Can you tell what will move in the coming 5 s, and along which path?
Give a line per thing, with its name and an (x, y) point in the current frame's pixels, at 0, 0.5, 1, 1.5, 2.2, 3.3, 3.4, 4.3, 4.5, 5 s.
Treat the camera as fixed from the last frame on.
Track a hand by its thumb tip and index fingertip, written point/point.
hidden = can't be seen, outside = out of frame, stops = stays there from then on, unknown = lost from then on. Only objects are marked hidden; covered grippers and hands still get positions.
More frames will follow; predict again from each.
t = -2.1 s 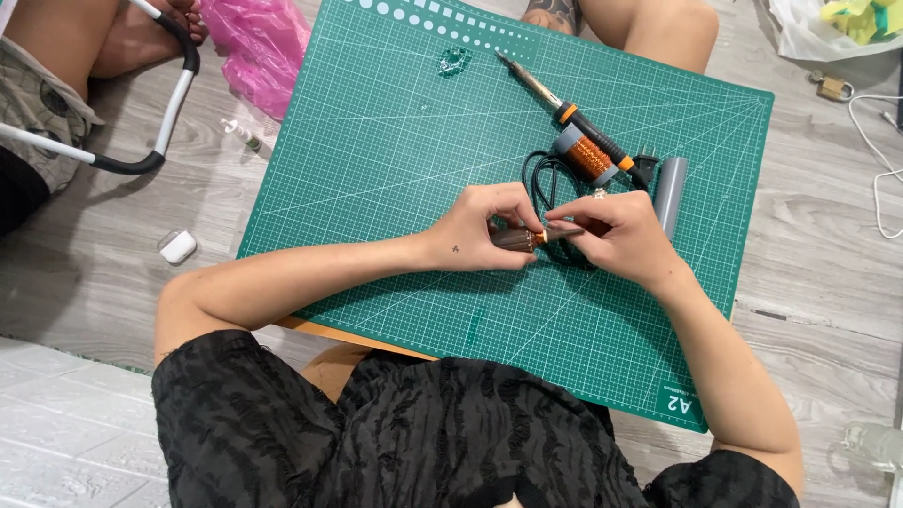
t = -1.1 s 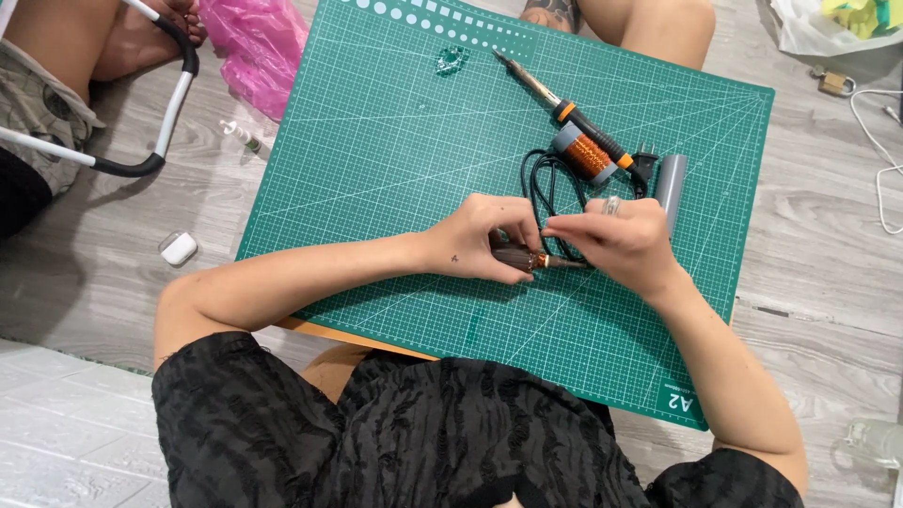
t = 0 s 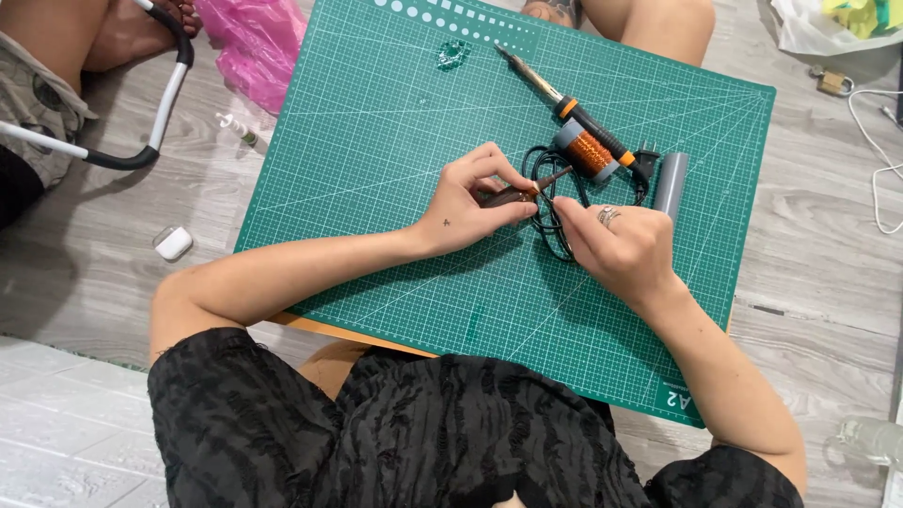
brown wooden tool wrapped with copper wire: (525, 193) (525, 193) (533, 239) (532, 253) (529, 235) (533, 235) (532, 240) (523, 243) (528, 232) (526, 198)
left hand: (531, 203)/(529, 186) (530, 201)/(533, 180) (537, 245)/(536, 229) (533, 259)/(534, 246) (535, 245)/(537, 240) (533, 242)/(535, 237) (531, 246)/(534, 239) (531, 255)/(541, 220) (534, 241)/(539, 230) (533, 206)/(530, 187)
right hand: (572, 201)/(567, 200) (564, 208)/(556, 213) (548, 227)/(547, 227) (562, 211)/(554, 218) (565, 240)/(545, 234) (559, 222)/(534, 231) (557, 227)/(535, 235) (556, 238)/(542, 238) (556, 234)/(542, 236) (568, 208)/(542, 202)

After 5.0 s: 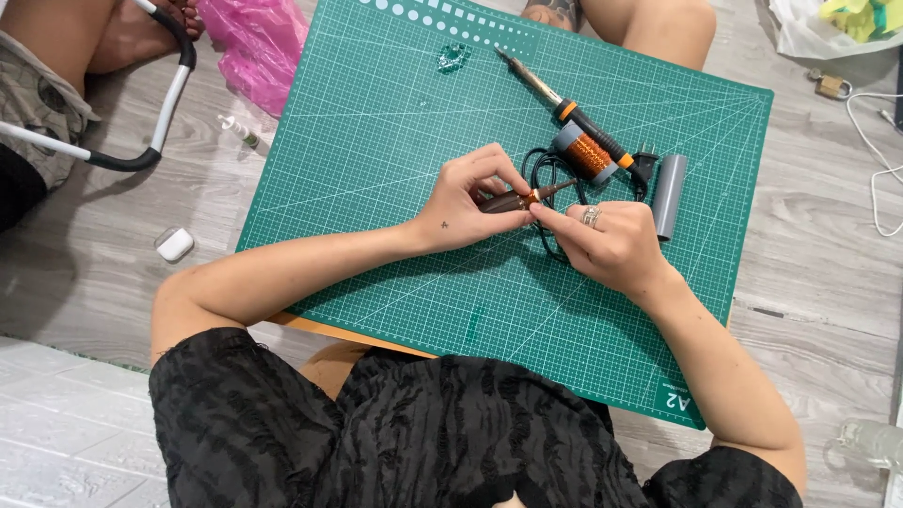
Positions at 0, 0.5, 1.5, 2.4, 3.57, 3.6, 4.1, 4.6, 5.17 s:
brown wooden tool wrapped with copper wire: (523, 200) (521, 193) (524, 246) (534, 237) (527, 256) (526, 257) (527, 247) (523, 235) (533, 208)
left hand: (530, 208)/(527, 189) (526, 206)/(514, 171) (532, 256)/(522, 240) (527, 241)/(533, 245) (531, 270)/(523, 250) (531, 270)/(521, 249) (531, 260)/(527, 236) (536, 252)/(545, 227) (533, 224)/(540, 218)
right hand: (565, 210)/(539, 204) (561, 206)/(542, 202) (540, 227)/(539, 226) (533, 253)/(534, 251) (546, 230)/(544, 230) (546, 228)/(545, 228) (550, 231)/(565, 233) (559, 226)/(561, 236) (544, 232)/(555, 232)

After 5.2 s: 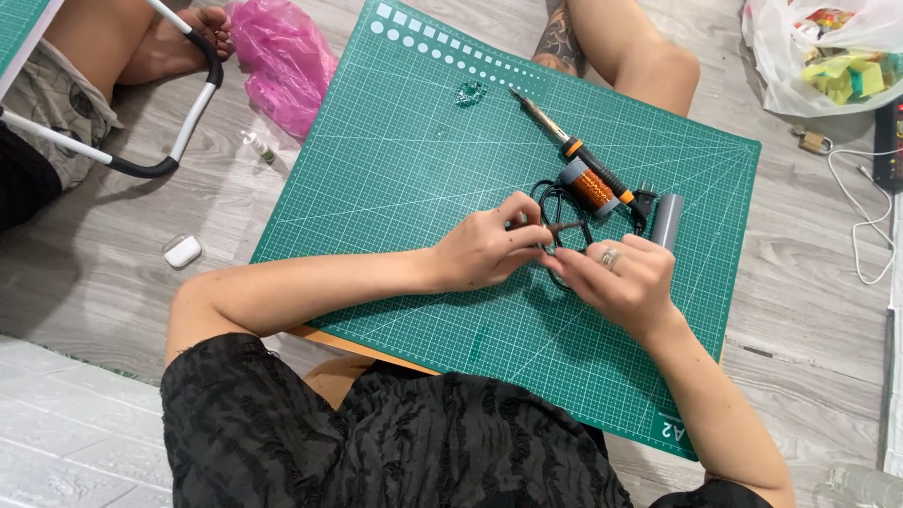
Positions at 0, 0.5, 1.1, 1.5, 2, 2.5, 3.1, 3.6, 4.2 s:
brown wooden tool wrapped with copper wire: (543, 230) (547, 234) (552, 258) (546, 270) (539, 278) (531, 278) (534, 266) stops
left hand: (542, 245)/(550, 239) (540, 247)/(547, 250) (540, 267)/(547, 264) (535, 279)/(539, 276) (537, 287)/(557, 266) (537, 291)/(545, 264) (541, 284)/(538, 258) (544, 291)/(539, 259) (544, 276)/(536, 262)
right hand: (555, 253)/(564, 254) (557, 244)/(556, 255) (553, 255)/(553, 257) (547, 263)/(551, 255) (558, 257)/(569, 254) (550, 261)/(564, 262) (557, 252)/(567, 260) (549, 262)/(562, 267) (541, 269)/(549, 266)

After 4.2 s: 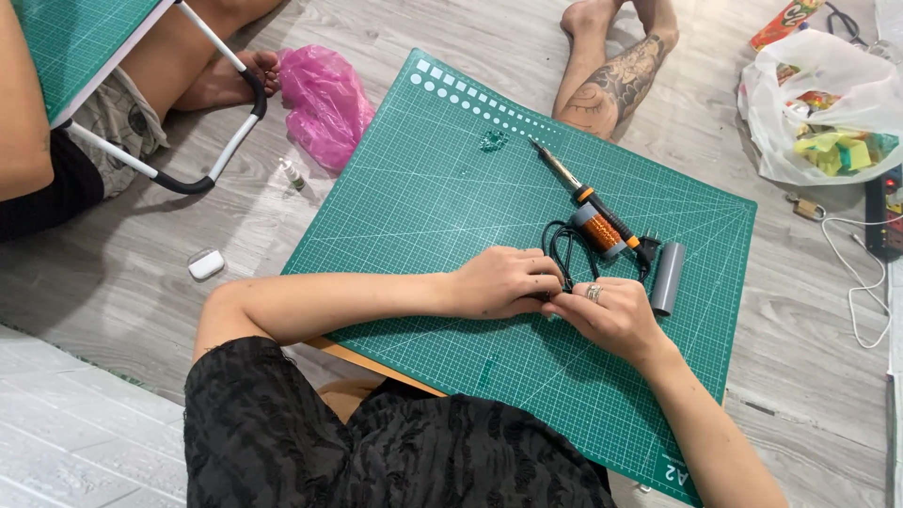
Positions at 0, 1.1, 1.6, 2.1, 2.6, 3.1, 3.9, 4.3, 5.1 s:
brown wooden tool wrapped with copper wire: (547, 294) (547, 293) (555, 281) (555, 260) (573, 292) (567, 299) (558, 295) stops
left hand: (555, 307)/(547, 294) (548, 296)/(553, 287) (550, 285)/(549, 280) (550, 269)/(551, 263) (559, 304)/(574, 289) (556, 313)/(566, 298) (556, 307)/(572, 281) (558, 300)/(572, 272) (555, 299)/(564, 283)
right hand: (552, 299)/(560, 298) (558, 296)/(564, 295) (563, 290)/(564, 288) (575, 278)/(559, 272) (578, 279)/(570, 279) (571, 275)/(586, 274) (577, 276)/(596, 285) (572, 272)/(594, 282) (568, 282)/(594, 295)

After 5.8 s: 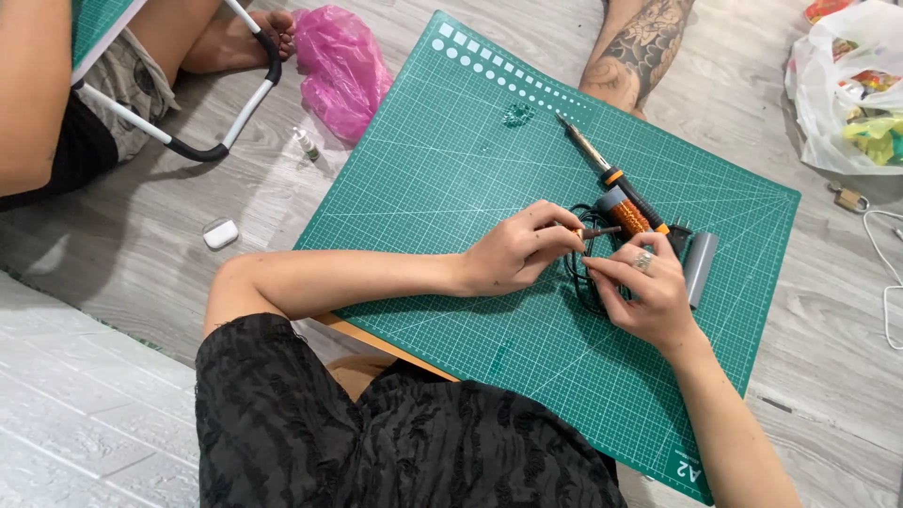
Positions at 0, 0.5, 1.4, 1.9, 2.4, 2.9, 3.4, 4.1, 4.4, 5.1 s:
brown wooden tool wrapped with copper wire: (578, 236) (583, 281) (571, 292) (576, 289) (588, 287) (574, 272) (575, 294) (568, 287) (568, 284) (572, 274)
left hand: (567, 243)/(582, 249) (577, 288)/(583, 289) (568, 306)/(582, 282) (572, 285)/(581, 284) (570, 279)/(591, 289) (566, 274)/(582, 271) (554, 281)/(576, 295) (553, 263)/(579, 277) (565, 297)/(586, 275) (571, 286)/(582, 267)
right hand: (593, 265)/(588, 264) (595, 263)/(587, 263) (592, 273)/(602, 281) (584, 279)/(599, 281) (596, 288)/(601, 291) (575, 281)/(579, 277) (581, 288)/(576, 276) (581, 287)/(577, 278) (573, 289)/(573, 282) (583, 278)/(582, 266)

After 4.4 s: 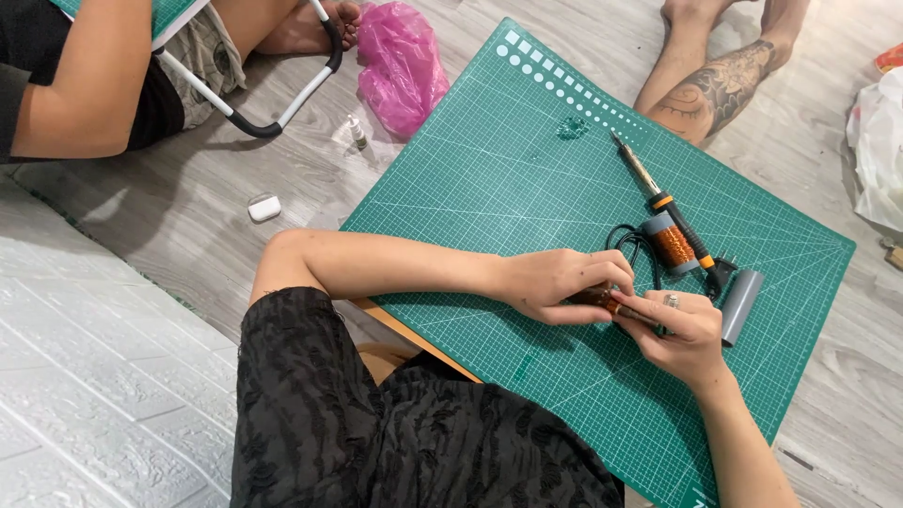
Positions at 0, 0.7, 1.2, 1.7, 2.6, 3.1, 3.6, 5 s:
brown wooden tool wrapped with copper wire: (610, 299) (614, 290) (625, 292) (621, 295) (629, 290) (632, 289) (636, 292) (621, 283)
left hand: (606, 312)/(631, 293) (614, 301)/(627, 284) (606, 296)/(620, 292) (590, 312)/(627, 293) (606, 306)/(634, 283) (610, 302)/(641, 282) (616, 296)/(646, 281) (613, 293)/(637, 276)
right hand: (613, 305)/(614, 298) (624, 296)/(624, 283) (624, 306)/(636, 282) (626, 307)/(639, 287) (634, 299)/(646, 283) (644, 301)/(647, 280) (640, 293)/(645, 277) (630, 285)/(628, 277)

